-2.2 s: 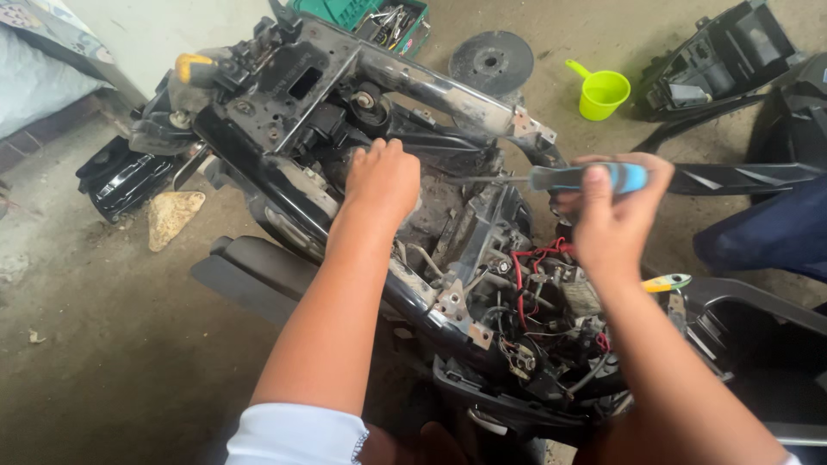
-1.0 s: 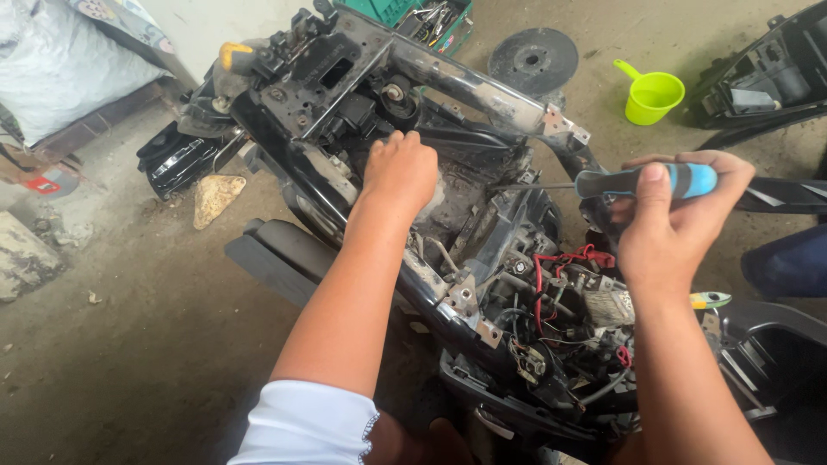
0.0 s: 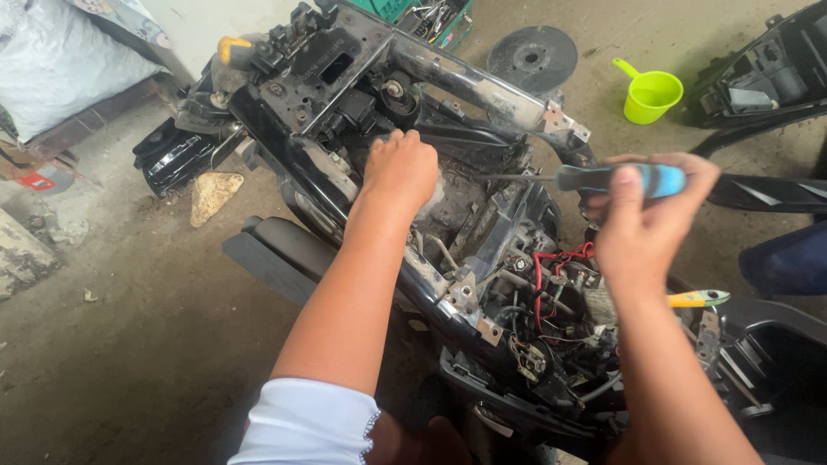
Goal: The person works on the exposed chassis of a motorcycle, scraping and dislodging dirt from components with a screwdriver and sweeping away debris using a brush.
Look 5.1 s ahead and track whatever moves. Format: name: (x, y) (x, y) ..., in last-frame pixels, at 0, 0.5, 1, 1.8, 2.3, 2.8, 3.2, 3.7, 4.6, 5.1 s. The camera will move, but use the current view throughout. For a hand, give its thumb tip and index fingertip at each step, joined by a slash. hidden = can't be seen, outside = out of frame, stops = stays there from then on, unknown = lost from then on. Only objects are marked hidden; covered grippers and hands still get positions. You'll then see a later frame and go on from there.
blue and black screwdriver: (584, 178) (571, 177) (568, 174) (554, 178) (558, 181) (571, 171) (577, 172) (576, 180) (583, 180) (586, 179)
left hand: (419, 167)/(418, 165) (419, 168)/(419, 165) (419, 168)/(419, 166) (419, 168)/(419, 165) (424, 163)/(431, 161) (410, 187)/(453, 147) (415, 183)/(436, 151) (417, 184)/(424, 177) stops
right hand: (626, 170)/(658, 170) (614, 171)/(641, 168) (609, 167)/(639, 165) (587, 176)/(621, 172) (588, 182)/(621, 174) (614, 172)/(646, 169) (619, 170)/(653, 169) (614, 169)/(653, 164) (627, 163)/(660, 165) (623, 167)/(660, 166)

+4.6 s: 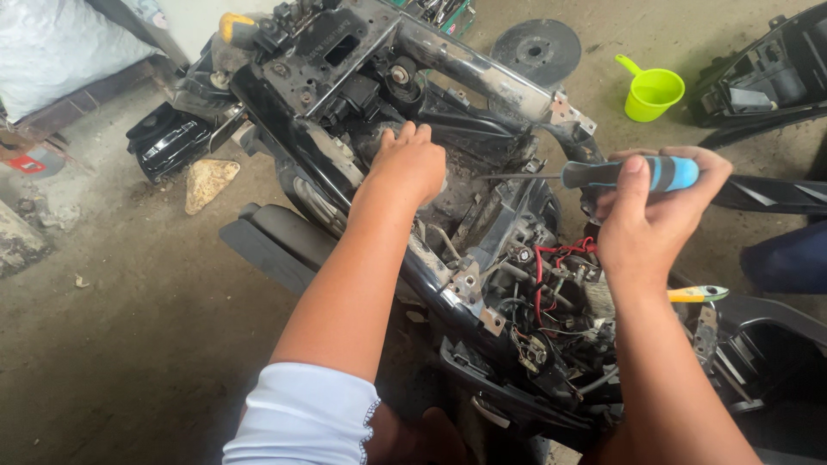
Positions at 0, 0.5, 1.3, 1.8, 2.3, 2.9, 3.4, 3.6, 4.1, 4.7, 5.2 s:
blue and black screwdriver: (591, 174) (594, 173) (594, 174) (584, 170) (578, 166) (559, 165) (561, 168) (589, 164) (578, 165) (573, 167) (560, 164)
left hand: (420, 173)/(427, 170) (418, 177)/(426, 169) (421, 172)/(426, 166) (436, 123)/(419, 103) (380, 95)/(354, 98) (376, 71)/(358, 86) (372, 68)/(352, 90) stops
right hand: (635, 158)/(669, 162) (632, 162)/(670, 162) (631, 165)/(665, 163) (608, 163)/(662, 145) (602, 158)/(652, 151) (577, 166)/(623, 160) (582, 170)/(630, 162) (614, 155)/(668, 146) (607, 155)/(657, 149) (599, 162)/(648, 152) (588, 165)/(635, 155)

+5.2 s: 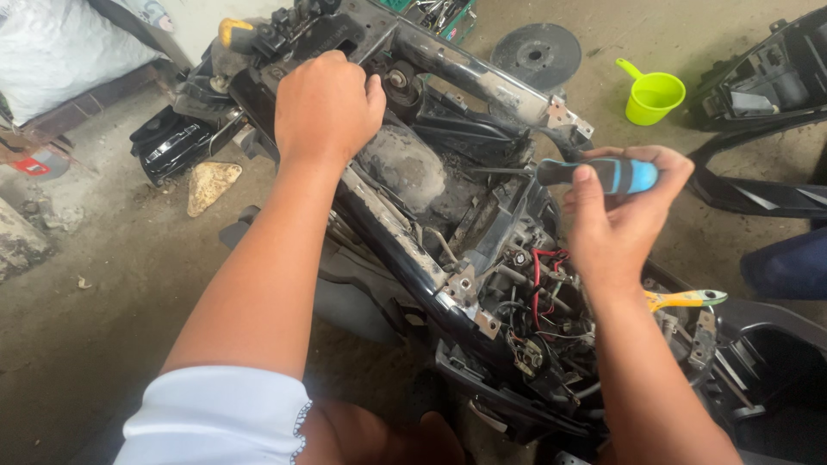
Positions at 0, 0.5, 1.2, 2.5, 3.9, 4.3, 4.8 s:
blue and black screwdriver: (561, 172) (580, 177) (559, 176) (526, 172) (538, 174) (527, 173) (519, 169)
right hand: (589, 172)/(637, 163) (603, 168)/(654, 162) (584, 169)/(632, 162) (540, 171)/(586, 163) (557, 177)/(604, 163) (544, 172)/(589, 163) (537, 169)/(581, 160)

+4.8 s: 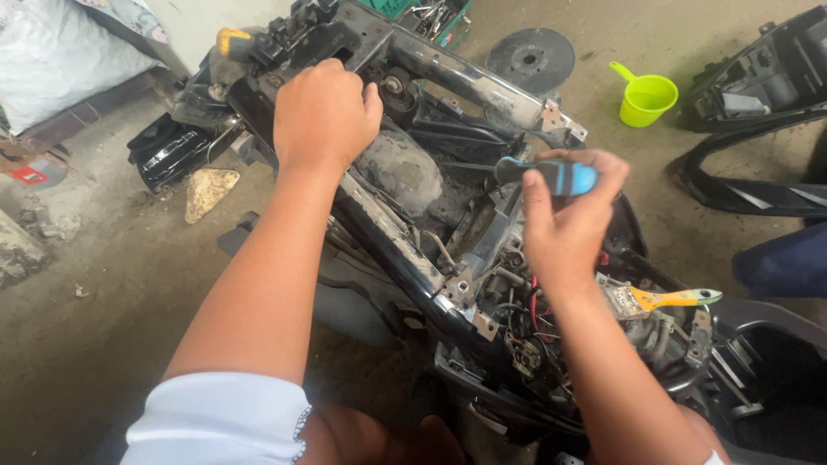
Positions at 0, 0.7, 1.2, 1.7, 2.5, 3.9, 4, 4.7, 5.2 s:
blue and black screwdriver: (517, 172) (513, 172) (521, 170) (518, 166) (594, 172) (570, 178) (555, 176) (566, 172) (573, 170)
left hand: (372, 89)/(347, 102) (372, 88)/(351, 102) (397, 99)/(356, 111) (384, 100)/(358, 105) stops
right hand: (535, 171)/(578, 162) (529, 175)/(571, 165) (541, 169)/(585, 162) (536, 166)/(580, 157) (626, 164)/(684, 147) (598, 173)/(645, 158) (577, 173)/(626, 160) (594, 171)/(643, 157) (597, 169)/(641, 152)

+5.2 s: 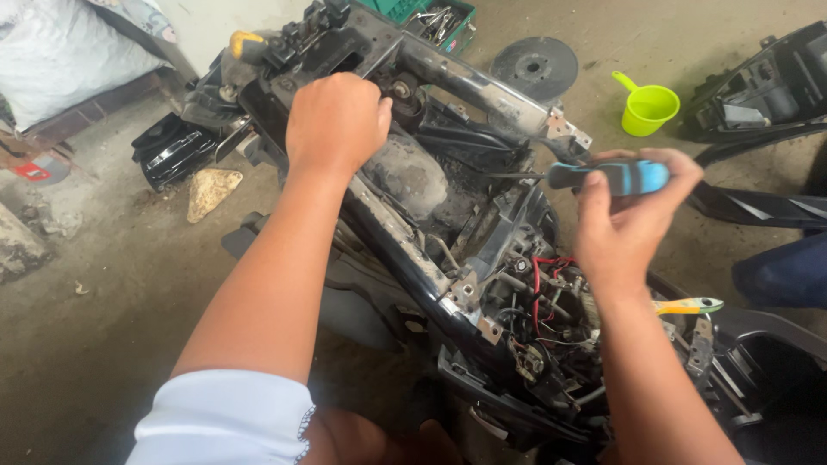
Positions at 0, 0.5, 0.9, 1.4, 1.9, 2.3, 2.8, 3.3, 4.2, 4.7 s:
blue and black screwdriver: (574, 177) (570, 190) (576, 186) (550, 189) (554, 196) (555, 190) (563, 189) (570, 192) (540, 192) (546, 188)
right hand: (598, 176)/(640, 161) (592, 185)/(644, 169) (601, 183)/(648, 165) (570, 189)/(617, 178) (574, 194)/(623, 180) (576, 186)/(625, 175) (593, 188)/(639, 174) (597, 187)/(642, 174) (561, 193)/(607, 180) (566, 187)/(614, 172)

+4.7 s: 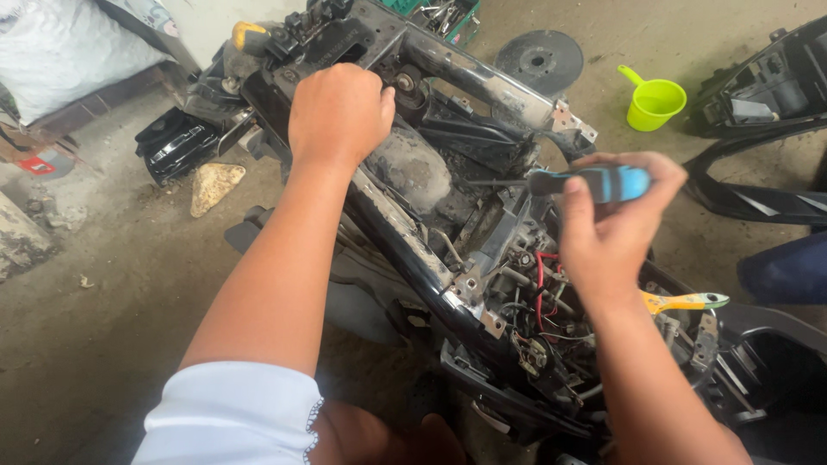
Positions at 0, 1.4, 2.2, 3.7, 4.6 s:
blue and black screwdriver: (553, 183) (589, 188) (576, 187) (586, 189) (561, 195)
right hand: (574, 182)/(623, 167) (621, 180)/(669, 165) (604, 184)/(654, 167) (613, 184)/(664, 166) (579, 191)/(630, 181)

